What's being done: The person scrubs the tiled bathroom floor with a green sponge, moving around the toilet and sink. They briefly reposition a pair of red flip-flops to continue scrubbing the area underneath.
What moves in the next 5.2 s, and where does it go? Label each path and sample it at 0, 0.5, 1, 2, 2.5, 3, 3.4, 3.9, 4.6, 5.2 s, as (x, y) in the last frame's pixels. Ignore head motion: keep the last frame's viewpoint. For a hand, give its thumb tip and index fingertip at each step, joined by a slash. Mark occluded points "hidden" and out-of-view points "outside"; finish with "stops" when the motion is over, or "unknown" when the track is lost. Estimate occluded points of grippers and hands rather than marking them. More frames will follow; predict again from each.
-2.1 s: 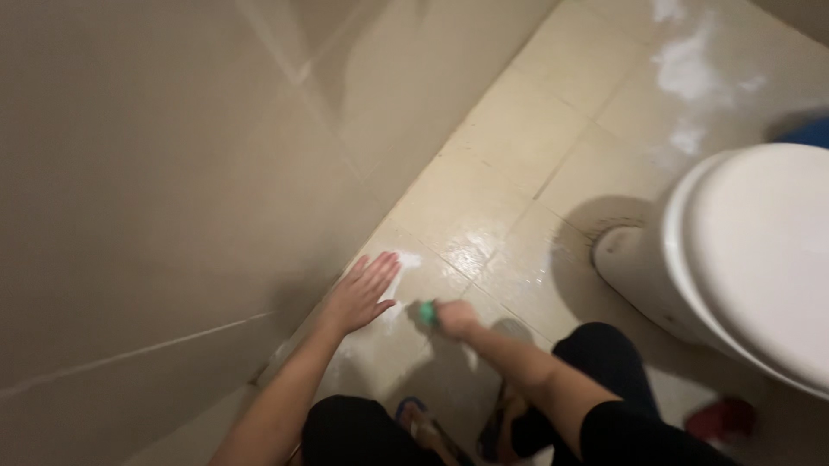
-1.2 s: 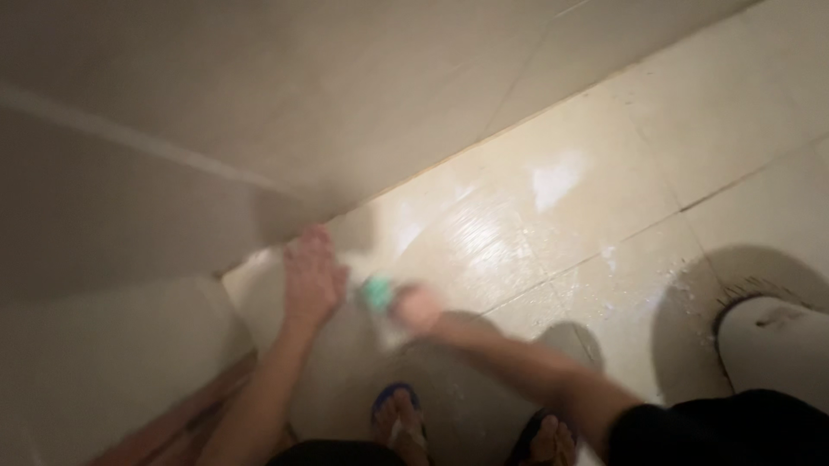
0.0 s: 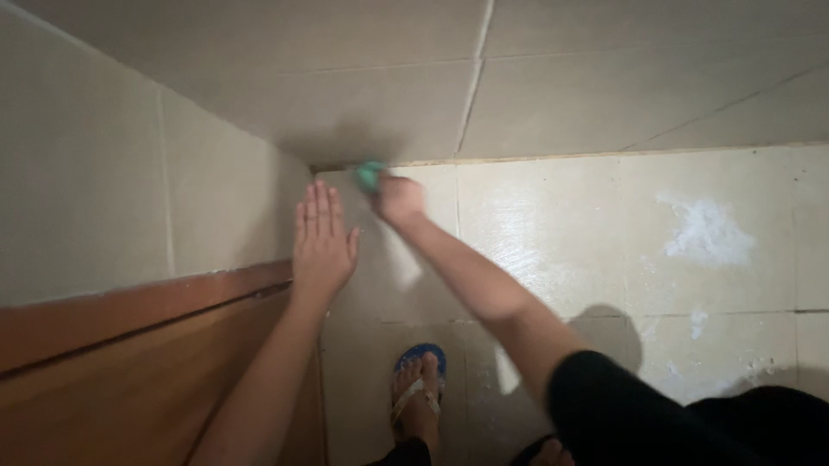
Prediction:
green scrub brush: (373, 180) (486, 223) (344, 183) (792, 260) (755, 330) (735, 348) outside outside (668, 219) (573, 214)
left hand: (356, 227)/(329, 188) (335, 221)/(317, 175) (339, 219)/(318, 173) (663, 212)/(701, 171) (739, 241)/(778, 205) (825, 277)/outside outside outside (770, 174)/(815, 143) (751, 121)/(802, 77)
right hand: (378, 192)/(388, 185) (480, 235)/(493, 239) (350, 198)/(356, 181) (751, 262)/(758, 272) (740, 328)/(749, 337) (722, 342)/(731, 345) outside outside (683, 233)/(685, 233) (598, 221)/(600, 218)

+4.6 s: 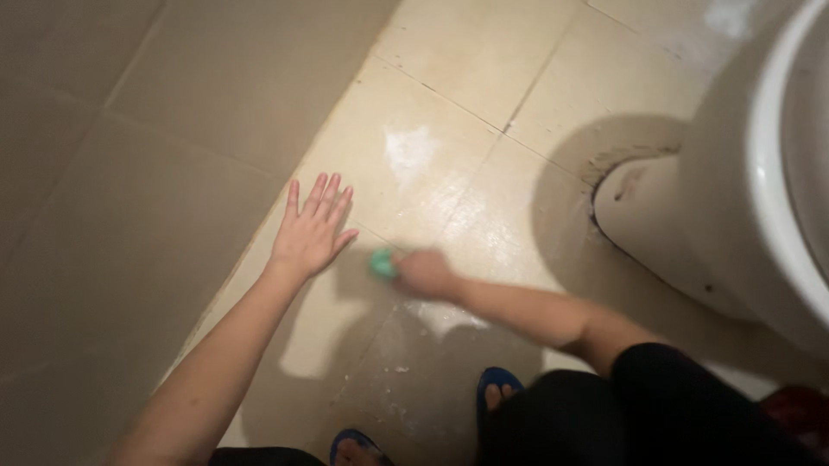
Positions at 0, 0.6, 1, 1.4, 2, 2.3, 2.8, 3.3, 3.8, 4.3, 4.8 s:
green scrub brush: (387, 265) (331, 350) (399, 145) (260, 340) (308, 370) (373, 149) (334, 241) (296, 329) (384, 199) (469, 158) (489, 179)
left hand: (355, 230)/(347, 183) (294, 227)/(272, 182) (252, 272)/(218, 231) (233, 267)/(197, 226) (230, 281)/(193, 240) (235, 294)/(202, 252) (232, 292)/(195, 249) (246, 304)/(214, 259) (299, 286)/(272, 242) (318, 292)/(295, 246) (314, 283)/(290, 239)
right hand: (406, 262)/(411, 255) (351, 330)/(351, 323) (385, 172)/(406, 162) (292, 344)/(296, 331) (327, 351)/(325, 344) (354, 166)/(375, 168) (276, 291)/(281, 280) (317, 317)/(321, 306) (378, 215)/(397, 210) (440, 173)/(464, 177) (465, 204)/(482, 201)

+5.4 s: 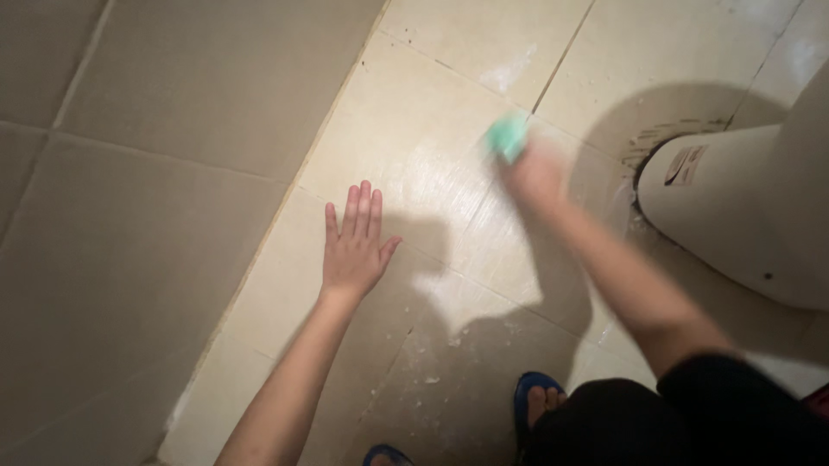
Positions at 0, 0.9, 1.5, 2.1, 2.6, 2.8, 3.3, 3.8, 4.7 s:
green scrub brush: (509, 140) (488, 115) (521, 57) (401, 79) (417, 289) (525, 189) (529, 168) (533, 144) (564, 319)
left hand: (399, 242)/(373, 196) (400, 227)/(368, 186) (387, 225)/(360, 184) (366, 207)/(333, 167) (396, 196)/(364, 156) (420, 200)/(390, 158) (466, 201)/(443, 154) (518, 194)/(525, 130) (686, 247)/(733, 206)
right hand: (498, 166)/(516, 158) (471, 143)/(492, 137) (486, 75)/(507, 73) (410, 102)/(422, 92) (423, 287)/(429, 272) (508, 205)/(530, 199) (518, 290)/(532, 271) (522, 163)/(542, 157) (557, 331)/(577, 319)

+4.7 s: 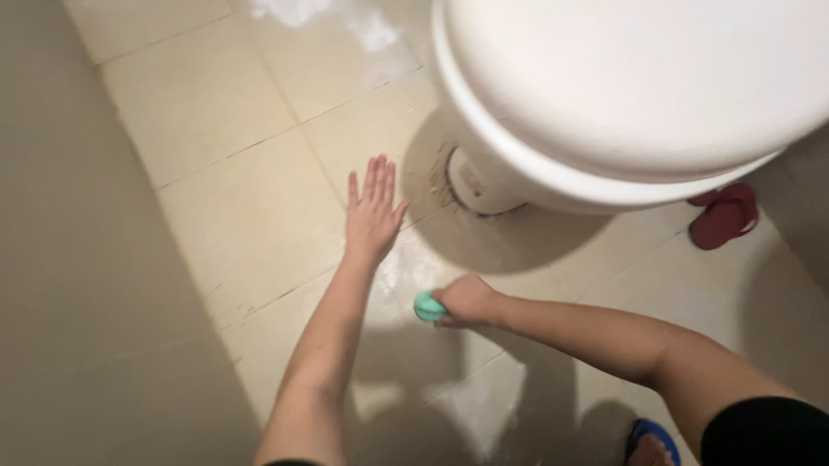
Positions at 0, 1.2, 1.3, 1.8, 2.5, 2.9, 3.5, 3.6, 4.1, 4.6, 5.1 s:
green scrub brush: (434, 307) (652, 151) (629, 156) (692, 124) (666, 138) (616, 173) (549, 220) (627, 163) (631, 269) (646, 325) (701, 331)
left hand: (407, 200)/(389, 161) (547, 237)/(531, 197) (553, 233)/(537, 194) (560, 228)/(544, 188) (563, 231)/(544, 193) (534, 226)/(512, 199) (518, 205)/(491, 177) (514, 212)/(487, 183) (593, 247)/(572, 210) (648, 240)/(631, 201) (708, 266)/(704, 224)
right hand: (438, 319)/(441, 296) (634, 158)/(635, 126) (621, 156)/(622, 122) (667, 128)/(676, 110) (651, 139)/(653, 116) (584, 175)/(581, 157) (545, 232)/(544, 221) (590, 185)/(595, 178) (640, 273)/(646, 267) (650, 338)/(645, 324) (708, 344)/(710, 325)

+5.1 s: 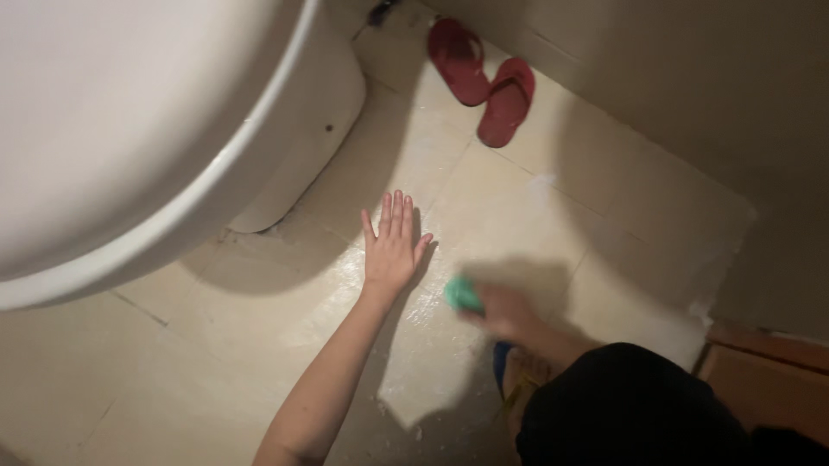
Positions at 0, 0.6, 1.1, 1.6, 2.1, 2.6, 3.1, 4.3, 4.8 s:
green scrub brush: (465, 296) (621, 157) (653, 165) (482, 268) (490, 224) (624, 142) (529, 272) (735, 214) (558, 186)
left hand: (430, 237)/(406, 200) (451, 238)/(431, 201) (418, 245)/(398, 207) (450, 267)/(438, 220) (443, 257)/(425, 213) (433, 251)/(422, 212) (526, 261)/(522, 217) (530, 266)/(528, 221) (473, 235)/(460, 192)
right hand: (470, 310)/(476, 281) (646, 177)/(652, 186) (612, 172)/(627, 176) (501, 276)/(515, 267) (512, 227)/(527, 223) (605, 161)/(620, 166) (532, 280)/(537, 264) (705, 201)/(712, 211) (540, 206)/(556, 195)

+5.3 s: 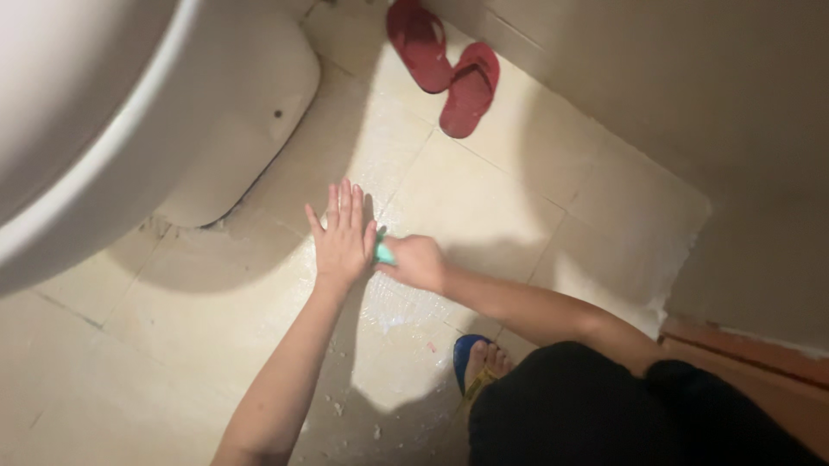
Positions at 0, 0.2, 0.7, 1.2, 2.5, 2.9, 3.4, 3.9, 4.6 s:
green scrub brush: (386, 254) (388, 181) (391, 198) (391, 198) (375, 176) (405, 152) (380, 194) (436, 32) (368, 131)
pair of red flip-flops: (444, 67) (444, 67) (444, 67) (451, 60) (431, 65) (550, 141) (541, 142) stops
left hand: (375, 225)/(356, 188) (354, 226)/(333, 191) (359, 206)/(335, 170) (389, 192)/(374, 162) (353, 182)/(357, 163) (382, 151)/(394, 130) (352, 148)/(337, 118) (333, 138)/(300, 110) (344, 121)/(295, 81)
right hand: (395, 253)/(403, 234) (377, 202)/(392, 187) (393, 190)/(397, 172) (445, 65)/(449, 58) (425, 49)/(433, 47) (533, 130)/(556, 124) (385, 214)/(389, 191) (417, 48)/(441, 45) (364, 123)/(378, 104)

